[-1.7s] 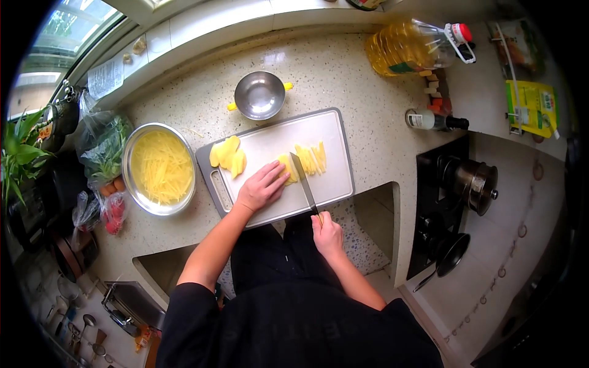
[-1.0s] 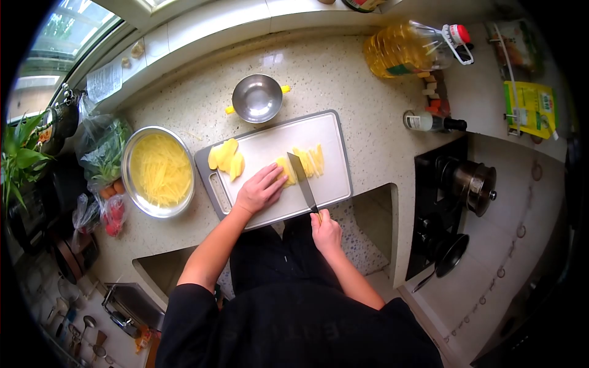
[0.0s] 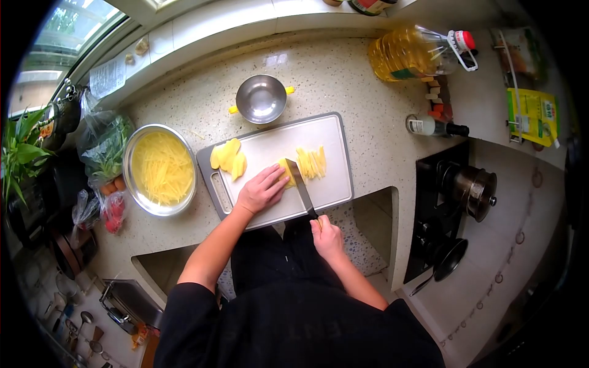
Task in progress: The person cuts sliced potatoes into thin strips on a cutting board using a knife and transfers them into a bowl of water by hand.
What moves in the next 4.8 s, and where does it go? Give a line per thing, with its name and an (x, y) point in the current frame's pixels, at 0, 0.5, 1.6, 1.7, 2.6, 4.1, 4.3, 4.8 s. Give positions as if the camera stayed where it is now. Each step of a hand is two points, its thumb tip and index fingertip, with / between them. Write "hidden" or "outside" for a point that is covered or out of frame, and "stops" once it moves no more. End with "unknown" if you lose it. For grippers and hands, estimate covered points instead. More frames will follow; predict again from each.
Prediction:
cleaver with wooden handle: (302, 189) (299, 184) (301, 188) (301, 188) (305, 181) (170, 207) (165, 204) (167, 203)
left hand: (280, 187)/(288, 177) (280, 186)/(287, 176) (281, 187)/(287, 176) (281, 187)/(287, 176) (280, 186)/(287, 177) (161, 212)/(147, 195) (147, 202)/(135, 186) (152, 195)/(143, 181)
right hand: (311, 221)/(318, 223) (309, 216)/(316, 216) (311, 221)/(318, 221) (311, 221)/(318, 221) (314, 212)/(321, 210) (199, 225)/(197, 214) (192, 224)/(192, 214) (193, 223)/(195, 212)

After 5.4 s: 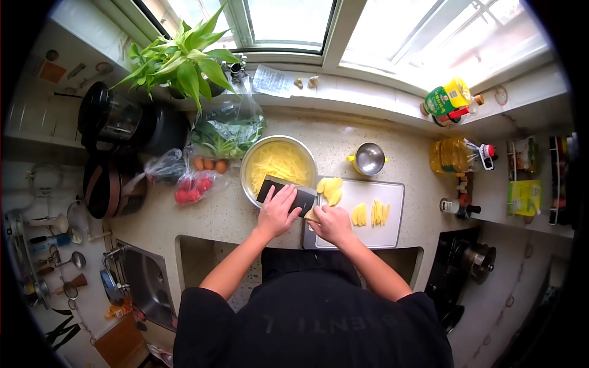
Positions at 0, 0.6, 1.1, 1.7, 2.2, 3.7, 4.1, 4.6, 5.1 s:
cleaver with wooden handle: (296, 199) (315, 206) (409, 228) (404, 221) (399, 222) (388, 224) (387, 223) (384, 213) (315, 182)
bunch of thin potato strips: (380, 213) (380, 213) (380, 213) (380, 213) (380, 213) (379, 212) (381, 210) (378, 200) (298, 173)
left hand: (300, 209)/(294, 190) (252, 175)/(246, 157) (357, 219)/(356, 211) (376, 215)/(366, 208) (373, 215)/(364, 209) (377, 215)/(369, 209) (382, 217)/(374, 210) (379, 208)/(373, 199) (299, 181)/(289, 174)
right hand: (310, 223)/(318, 214) (331, 234)/(340, 229) (404, 248)/(396, 253) (407, 240)/(401, 247) (403, 240)/(396, 247) (393, 242)/(386, 249) (392, 242)/(385, 249) (391, 235)/(386, 244) (329, 207)/(332, 218)

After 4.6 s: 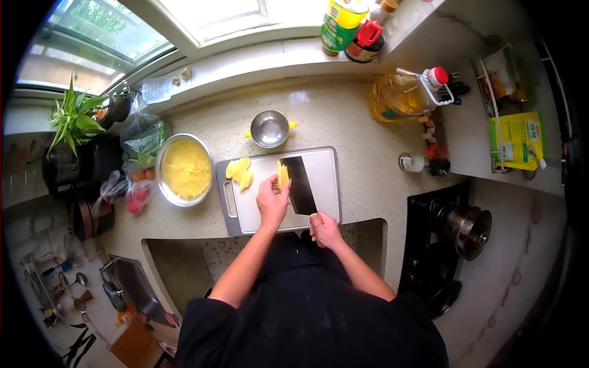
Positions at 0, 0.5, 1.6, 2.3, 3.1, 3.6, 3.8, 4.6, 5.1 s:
cleaver with wooden handle: (299, 188) (197, 174) (189, 167) (267, 171) (282, 179) (292, 182) (297, 185) (322, 194) (315, 191)
bunch of thin potato strips: (283, 175) (181, 169) (168, 167) hidden hidden hidden hidden hidden hidden
left hand: (286, 184)/(277, 175) (189, 175)/(182, 170) (185, 182)/(175, 166) (201, 173)/(195, 159) (204, 183)/(198, 169) (196, 179)/(192, 167) (191, 165)/(187, 156) (223, 143)/(224, 143) (216, 142)/(215, 141)
right hand: (311, 215)/(311, 225) (213, 196)/(223, 206) (202, 186)/(211, 197) (273, 202)/(279, 211) (287, 210)/(291, 221) (295, 212)/(299, 225) (299, 215)/(302, 228) (320, 223)/(318, 233) (316, 220)/(316, 232)

